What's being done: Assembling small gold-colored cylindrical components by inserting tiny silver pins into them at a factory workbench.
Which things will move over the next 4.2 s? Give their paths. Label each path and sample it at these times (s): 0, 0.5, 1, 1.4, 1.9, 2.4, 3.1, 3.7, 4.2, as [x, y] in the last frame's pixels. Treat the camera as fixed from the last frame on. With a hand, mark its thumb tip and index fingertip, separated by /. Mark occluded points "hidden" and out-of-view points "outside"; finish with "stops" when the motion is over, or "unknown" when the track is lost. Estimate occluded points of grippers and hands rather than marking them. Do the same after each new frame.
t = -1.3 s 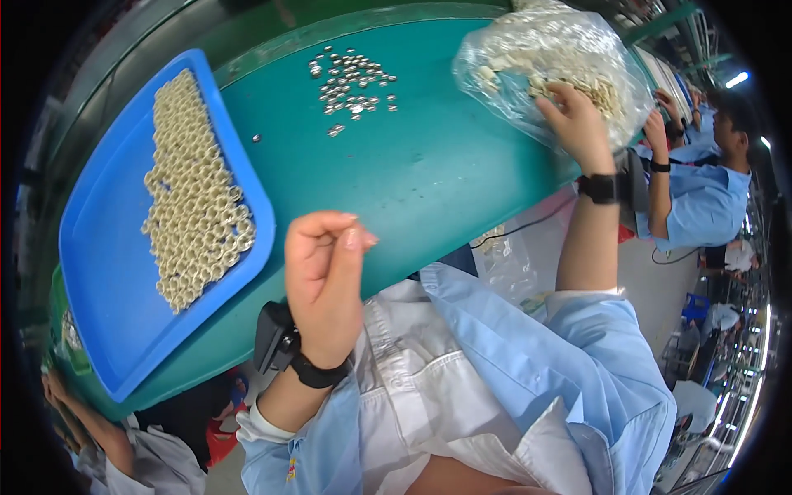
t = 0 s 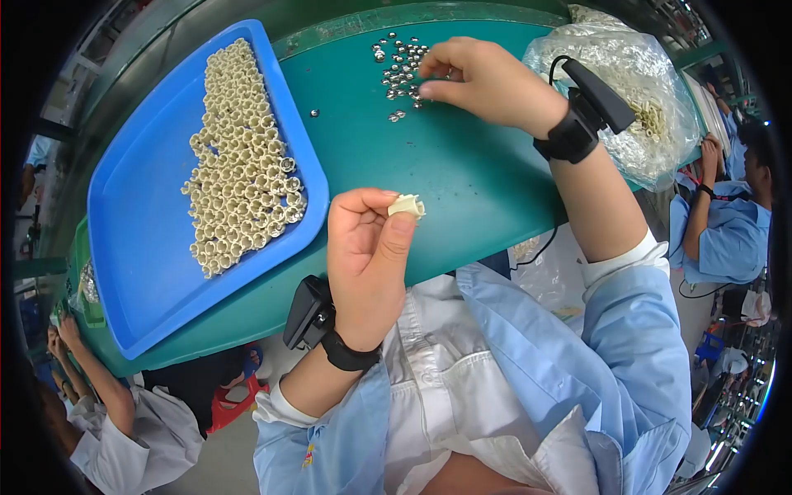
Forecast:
cream plastic cylindrical sleeve: [406, 208] [408, 211] [408, 211] [401, 210] [385, 197] [392, 202] [392, 205] [395, 208] [411, 233]
small silver metal cap: hidden hidden [435, 77] [433, 71] [421, 140] [397, 190] [403, 203] hidden hidden
left hand: [404, 219]/[392, 195] [405, 224]/[390, 199] [408, 225]/[396, 195] [393, 219]/[390, 192] [365, 203]/[376, 182] [378, 208]/[377, 189] [385, 221]/[371, 200] [392, 225]/[373, 209] [408, 249]/[391, 237]
right hand: [422, 92]/[425, 82] [436, 84]/[439, 80] [441, 76]/[429, 71] [439, 68]/[430, 66] [432, 137]/[420, 133] [413, 191]/[403, 179] [410, 203]/[407, 188] [407, 207]/[411, 198] [423, 234]/[424, 221]

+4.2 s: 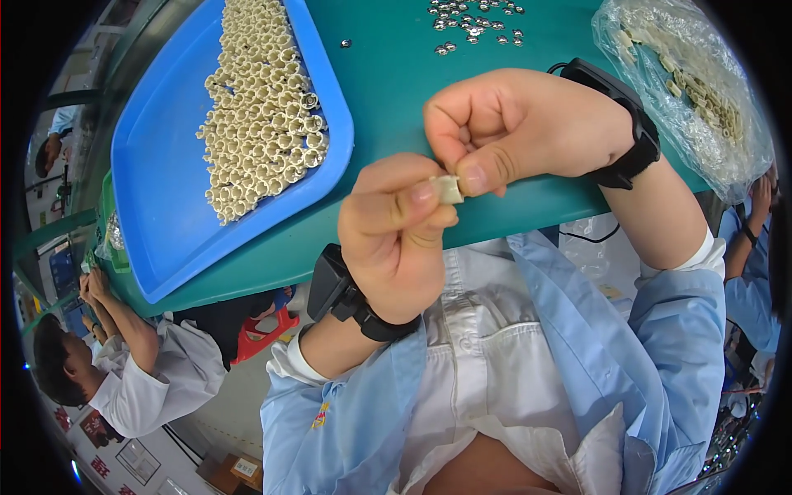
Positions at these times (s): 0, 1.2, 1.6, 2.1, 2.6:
cream plastic cylindrical sleeve: [447, 189] [422, 152] [412, 152] [432, 155] [416, 160]
left hand: [441, 209]/[419, 193] [422, 175]/[392, 162] [409, 173]/[382, 152] [424, 183]/[400, 160] [399, 186]/[385, 149]
right hand: [461, 192]/[465, 175] [435, 138]/[442, 139] [438, 143]/[445, 138] [443, 153]/[454, 148] [431, 180]/[423, 138]

